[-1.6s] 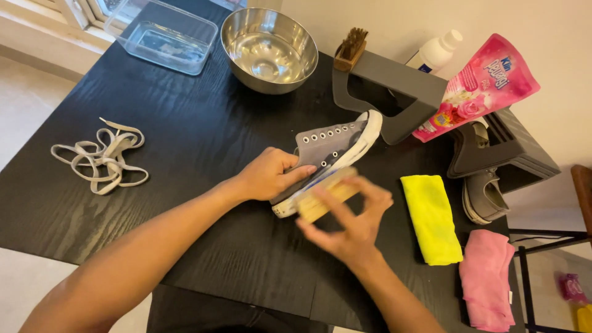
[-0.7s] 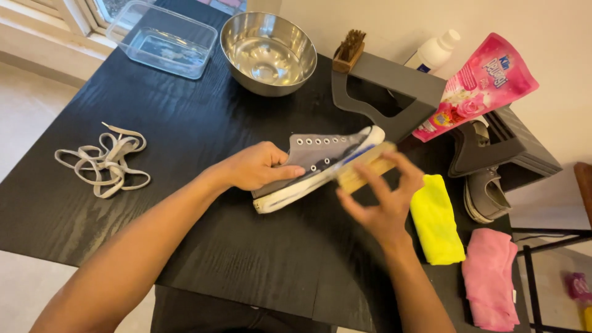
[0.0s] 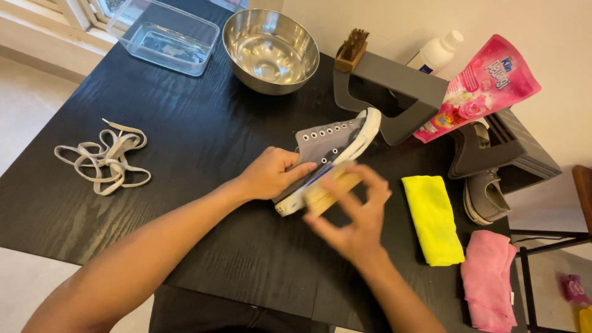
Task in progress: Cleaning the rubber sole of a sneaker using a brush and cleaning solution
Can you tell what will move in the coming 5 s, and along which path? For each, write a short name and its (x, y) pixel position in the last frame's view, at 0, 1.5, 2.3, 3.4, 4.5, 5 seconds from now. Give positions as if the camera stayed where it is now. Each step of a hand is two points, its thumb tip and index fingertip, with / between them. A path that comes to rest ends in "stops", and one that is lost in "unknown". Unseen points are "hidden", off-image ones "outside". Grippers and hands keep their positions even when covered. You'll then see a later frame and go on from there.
gray canvas sneaker with white sole: (327, 159) (326, 160) (318, 153) (309, 164) (310, 169) (312, 169)
wooden scrub brush with blue bristles: (330, 187) (368, 164) (329, 189) (399, 147) (397, 163) (389, 157)
left hand: (313, 167)/(301, 177) (311, 170)/(288, 180) (306, 152)/(299, 170) (292, 168)/(274, 178) (293, 177)/(264, 180) (297, 175)/(267, 178)
right hand: (309, 219)/(325, 184) (338, 188)/(363, 165) (307, 216)/(332, 191) (374, 168)/(395, 158) (383, 197)/(396, 165) (375, 184)/(396, 151)

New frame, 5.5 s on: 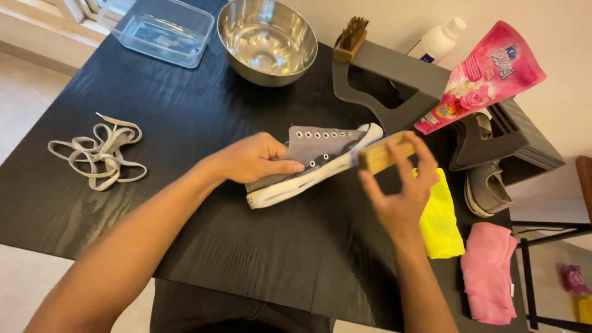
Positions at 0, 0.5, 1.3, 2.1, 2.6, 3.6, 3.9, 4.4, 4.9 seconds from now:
gray canvas sneaker with white sole: (313, 162) (320, 154) (323, 157) (327, 152) (326, 150) (326, 150) (322, 146) (327, 149) (326, 151)
wooden scrub brush with blue bristles: (384, 152) (339, 172) (311, 196) (294, 207) (308, 202) (344, 177) (307, 206) (288, 216) (292, 214)
left hand: (297, 169)/(268, 174) (305, 163)/(293, 172) (309, 167)/(292, 173) (317, 166)/(304, 175) (315, 166)/(309, 173) (311, 160)/(290, 173) (310, 154)/(294, 172) (317, 164)/(298, 177) (315, 165)/(303, 176)
right hand: (359, 174)/(387, 143) (322, 197)/(347, 167) (294, 223)/(313, 189) (287, 231)/(297, 206) (293, 226)/(302, 203) (324, 206)/(345, 179) (295, 232)/(307, 212) (280, 241)/(282, 225) (286, 238)/(287, 223)

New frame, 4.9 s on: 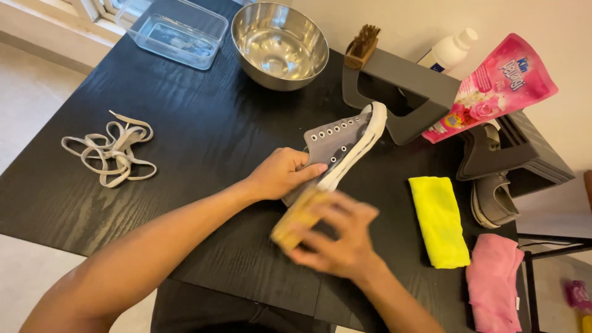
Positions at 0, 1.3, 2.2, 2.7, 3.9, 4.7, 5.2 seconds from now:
gray canvas sneaker with white sole: (334, 154) (328, 149) (332, 153) (323, 149) (338, 162) (340, 160) (343, 162)
wooden scrub brush with blue bristles: (299, 217) (315, 204) (342, 181) (358, 196) (388, 172) (342, 215) (361, 225)
left hand: (322, 168)/(309, 179) (316, 153)/(314, 169) (321, 161)/(313, 175) (314, 146)/(312, 164) (321, 194)/(343, 171) (322, 181)/(338, 151) (326, 192)/(339, 162)
right hand: (292, 240)/(294, 226) (303, 229)/(317, 210) (322, 212)/(338, 191) (323, 226)/(347, 217) (376, 202)/(414, 171) (329, 239)/(351, 218) (338, 250)/(382, 219)

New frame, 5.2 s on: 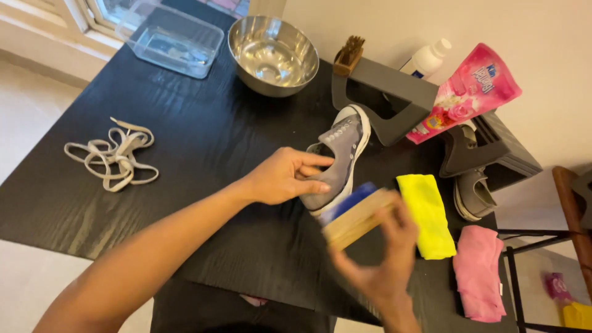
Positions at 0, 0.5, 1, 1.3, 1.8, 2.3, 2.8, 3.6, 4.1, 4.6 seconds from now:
gray canvas sneaker with white sole: (337, 160) (326, 164) (319, 157) (323, 157) (327, 158) (325, 150) (321, 165) stops
wooden scrub brush with blue bristles: (356, 216) (351, 192) (352, 169) (353, 172) (351, 181) (327, 210) (364, 172) (313, 212) (328, 205) (361, 183)
left hand: (322, 188)/(333, 161) (302, 185)/(315, 166) (304, 166)/(303, 170) (310, 169)/(310, 171) (317, 173)/(300, 175) (317, 158)/(319, 159) (308, 175)/(308, 180) (311, 175)/(305, 181) (315, 177)/(306, 181) (316, 177)/(309, 182)
right hand: (336, 242)/(376, 209) (336, 223)/(370, 183) (332, 196)/(372, 164) (331, 201)/(369, 169) (331, 206)/(368, 174) (308, 236)/(335, 209) (341, 198)/(378, 169) (298, 240)/(329, 203) (306, 236)/(343, 199) (333, 208)/(373, 180)

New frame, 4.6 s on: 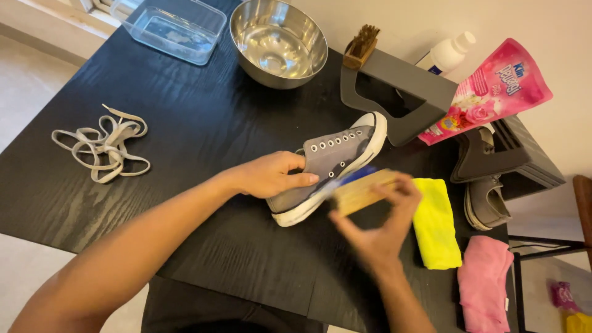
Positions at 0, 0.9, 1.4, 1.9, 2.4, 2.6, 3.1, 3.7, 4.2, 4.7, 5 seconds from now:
gray canvas sneaker with white sole: (327, 166) (318, 169) (314, 172) (309, 180) (309, 180) (308, 179) (306, 174) (306, 176) (304, 178) (300, 186) (299, 186)
wooden scrub brush with blue bristles: (364, 190) (329, 200) (342, 195) (358, 195) (373, 189) (371, 187) (398, 172) (411, 151) (399, 167) (406, 165) (394, 173)
left hand: (315, 180)/(309, 184) (303, 175)/(309, 178) (302, 175)/(290, 188) (297, 181)/(285, 195) (297, 181)/(279, 194) (295, 181)/(276, 192) (292, 179)/(275, 187) (293, 183)/(277, 191) (293, 181)/(271, 192) (286, 190)/(259, 195) (285, 189)/(257, 194)
right hand: (332, 215)/(378, 188) (309, 228)/(349, 195) (316, 222)/(357, 192) (325, 218)/(373, 192) (338, 208)/(390, 185) (339, 210)/(388, 190) (373, 188)/(416, 185) (388, 175)/(427, 159) (388, 195)/(431, 161) (407, 184)/(434, 159) (382, 198)/(407, 170)

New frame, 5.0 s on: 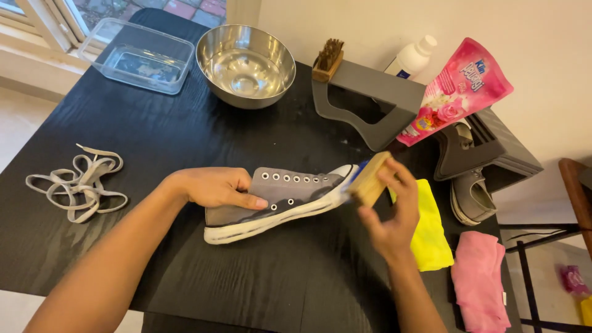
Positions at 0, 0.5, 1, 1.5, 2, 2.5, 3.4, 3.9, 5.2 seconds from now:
gray canvas sneaker with white sole: (278, 201) (281, 201) (272, 203) (271, 204) (269, 198) (271, 203) (272, 204) (275, 214) (275, 204)
wooden scrub brush with blue bristles: (367, 179) (354, 193) (373, 175) (357, 195) (365, 180) (373, 178) (364, 184) (352, 199) (376, 179)
left hand: (263, 206)/(237, 213) (265, 212)/(240, 213) (251, 212)/(221, 208) (252, 213)/(215, 202) (252, 205)/(237, 212) (251, 210)/(214, 196) (254, 214)/(220, 205) (257, 224)/(220, 208) (256, 215)/(236, 218)
right hand: (359, 206)/(380, 175) (352, 220)/(372, 188) (386, 182)/(383, 159) (348, 218)/(356, 186) (358, 196)/(366, 167) (374, 186)/(378, 162) (353, 206)/(362, 173) (335, 226)/(341, 195) (379, 187)/(383, 166)

